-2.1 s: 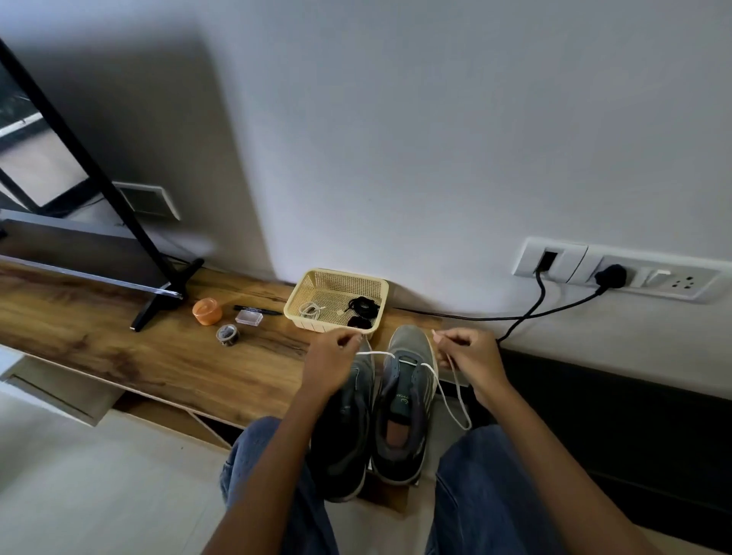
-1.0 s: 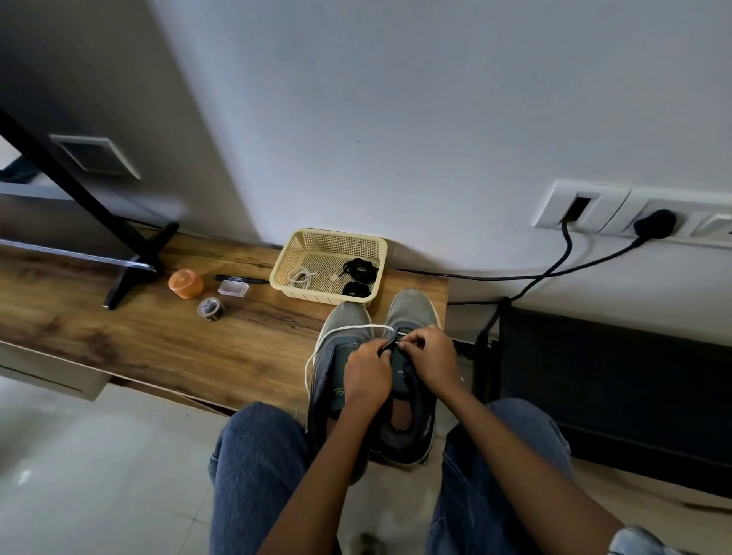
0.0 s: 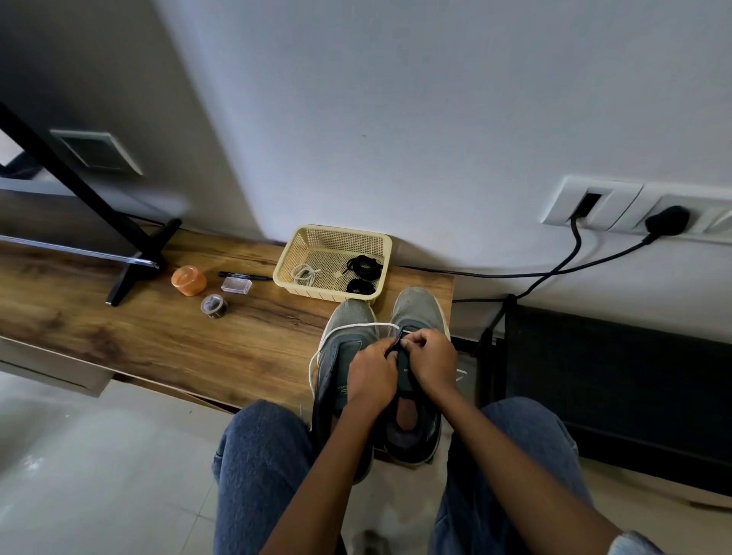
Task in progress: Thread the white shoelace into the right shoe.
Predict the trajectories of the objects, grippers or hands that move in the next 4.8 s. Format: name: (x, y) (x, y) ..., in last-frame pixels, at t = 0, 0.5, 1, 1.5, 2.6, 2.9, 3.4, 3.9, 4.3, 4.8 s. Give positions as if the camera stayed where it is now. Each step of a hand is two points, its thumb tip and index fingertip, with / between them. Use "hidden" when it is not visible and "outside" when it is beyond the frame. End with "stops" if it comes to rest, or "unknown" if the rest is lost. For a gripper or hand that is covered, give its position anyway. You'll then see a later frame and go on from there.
white shoelace: (389, 325) (391, 326) (392, 327) (393, 327) (392, 328) (400, 330) (407, 337) (401, 335) (411, 337) (377, 334)
left hand: (393, 349)/(400, 334) (399, 352)/(402, 336) (400, 359)/(400, 334) (404, 354)/(402, 330) (398, 346)/(409, 350) (394, 336)/(398, 333) (360, 311)/(361, 314) (362, 326)/(355, 302) (391, 328)/(391, 328) (302, 334)/(299, 336)
right hand: (403, 340)/(403, 345) (406, 340)/(402, 342) (406, 334)/(402, 334) (416, 335)/(408, 341) (407, 335)/(398, 343) (406, 366)/(403, 349) (416, 395)/(411, 354) (414, 393)/(404, 355) stops

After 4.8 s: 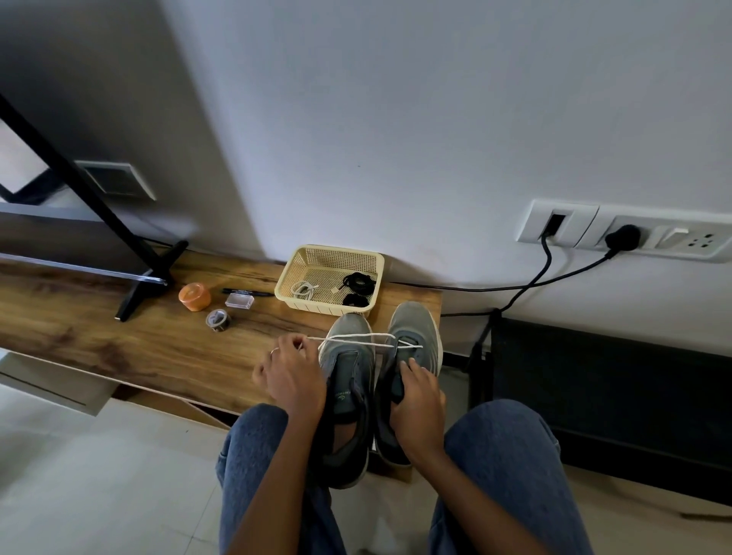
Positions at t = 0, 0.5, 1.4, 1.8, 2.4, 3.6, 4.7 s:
white shoelace: (372, 341) (385, 338) (383, 339) (376, 333) (382, 329) (391, 339) (386, 347)
left hand: (303, 341)/(300, 343) (387, 345)/(387, 340) (382, 344)/(384, 337) (384, 342)/(382, 343) (390, 335)/(378, 324) (394, 318)/(397, 337) (285, 150)/(297, 142)
right hand: (401, 396)/(403, 356) (399, 395)/(400, 360) (406, 359)/(403, 350) (405, 346)/(404, 350) (414, 351)/(413, 355) (401, 393)/(408, 369) (408, 392)/(407, 367)

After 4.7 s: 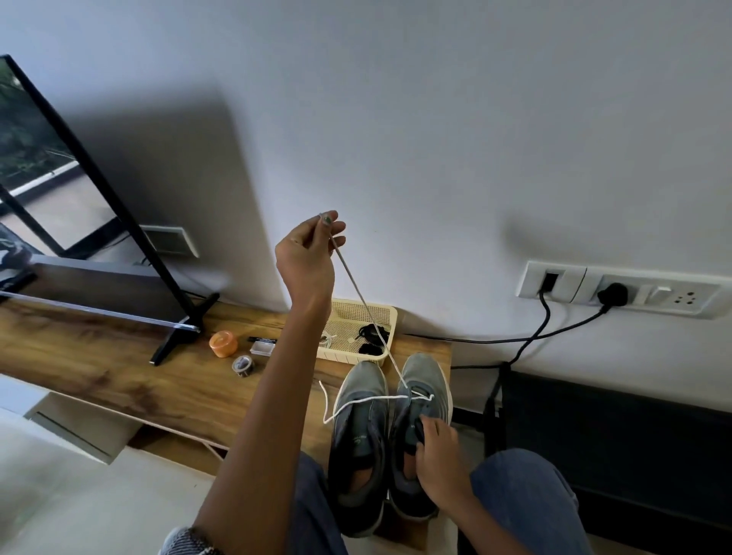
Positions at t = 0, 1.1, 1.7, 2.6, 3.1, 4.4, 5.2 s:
white shoelace: (400, 383) (392, 384) (389, 386) (395, 387) (396, 389) (409, 391) (414, 394)
left hand: (322, 222)/(332, 216) (419, 397)/(419, 397) (426, 406)/(424, 404) (422, 398)/(421, 399) (424, 400)/(423, 403) (422, 402)/(423, 399) (425, 425)/(418, 426)
right hand: (421, 437)/(419, 413) (439, 421)/(433, 403) (442, 422)/(432, 403) (443, 425)/(433, 403) (440, 423)/(430, 403) (433, 399)/(433, 405) (475, 367)/(470, 371)

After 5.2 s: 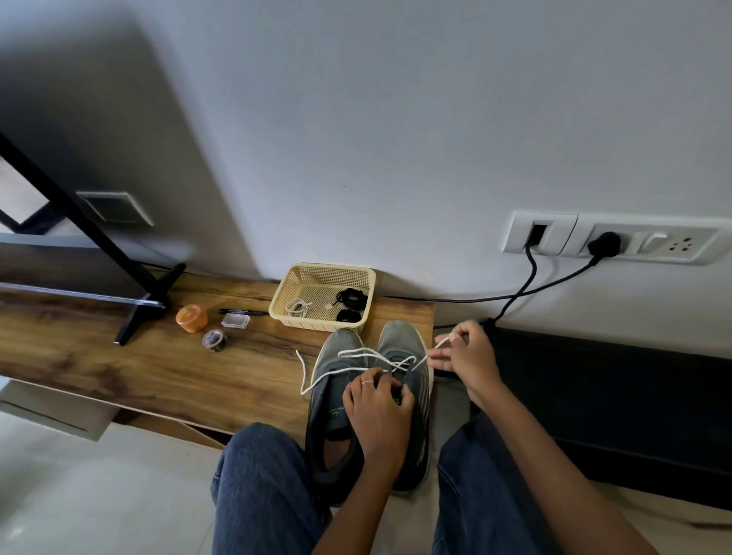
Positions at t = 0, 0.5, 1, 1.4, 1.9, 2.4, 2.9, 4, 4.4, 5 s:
white shoelace: (391, 364) (403, 366) (400, 368) (399, 370) (383, 368) (375, 369) stops
left hand: (404, 393)/(398, 394) (404, 392)/(398, 394) (403, 392)/(399, 394) (399, 382)/(396, 383) (382, 389)/(375, 381) (367, 374)/(368, 379) (365, 376)/(368, 377) (372, 381)/(374, 373) (372, 381)/(373, 374) (357, 374)/(373, 380)
right hand: (455, 332)/(450, 337) (494, 265)/(486, 269) (504, 250)/(494, 255) (501, 248)/(491, 253) (397, 359)/(398, 364) (391, 375)/(388, 377) (389, 377)/(387, 380) (388, 377)/(386, 384) (389, 384)/(390, 396) (381, 384)/(381, 384)

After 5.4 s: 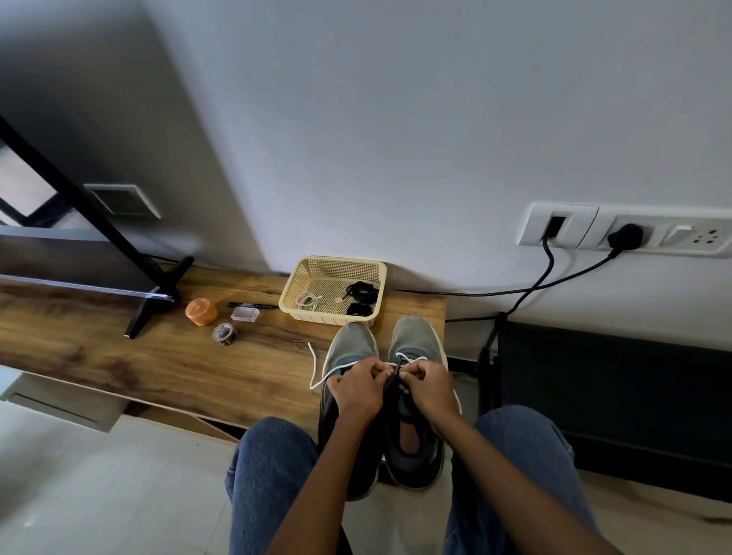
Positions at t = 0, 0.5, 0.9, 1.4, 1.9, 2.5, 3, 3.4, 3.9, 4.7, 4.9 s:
white shoelace: (395, 363) (403, 365) (389, 368) (391, 369) (399, 367) (396, 368) (396, 370) (399, 374) (399, 376) (411, 364) (410, 366)
left hand: (384, 366)/(387, 367) (349, 351)/(358, 353) (278, 355)/(282, 348) (254, 384)/(244, 378) (359, 361)/(356, 358) (336, 364)/(336, 369) (296, 311)/(310, 331) (310, 283)/(327, 291) (312, 261)/(304, 247) (417, 397)/(412, 397) (411, 386)/(409, 383)
right hand: (402, 374)/(398, 376) (387, 408)/(393, 387) (385, 406)/(396, 400) (384, 406)/(395, 394) (387, 408)/(393, 396) (426, 411)/(409, 399) (426, 404)/(412, 402) (427, 405)/(413, 401) (425, 404)/(414, 402) (438, 393)/(426, 383) (442, 395)/(428, 383)

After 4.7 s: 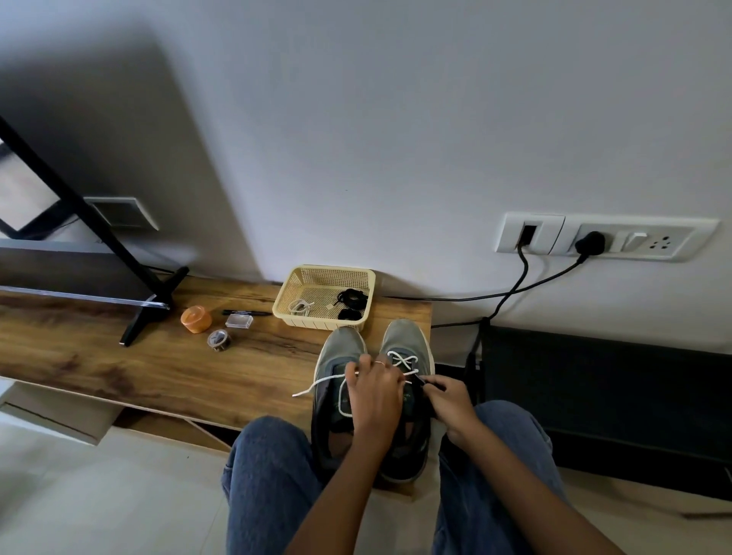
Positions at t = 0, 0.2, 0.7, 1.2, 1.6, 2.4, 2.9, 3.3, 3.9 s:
left hand: (404, 394)/(399, 393) (399, 383)/(397, 381) (399, 375)/(393, 375) (404, 383)/(398, 383) (402, 383)/(399, 383) (401, 393)/(396, 389) (403, 392)/(400, 386) (404, 391)/(394, 383) (387, 388)/(361, 361)
right hand: (424, 390)/(413, 381) (428, 392)/(414, 381) (428, 394)/(414, 381) (424, 391)/(411, 380) (414, 390)/(406, 380) (406, 388)/(405, 388) (412, 377)/(412, 380) (439, 368)/(431, 372) (459, 314)/(448, 320)

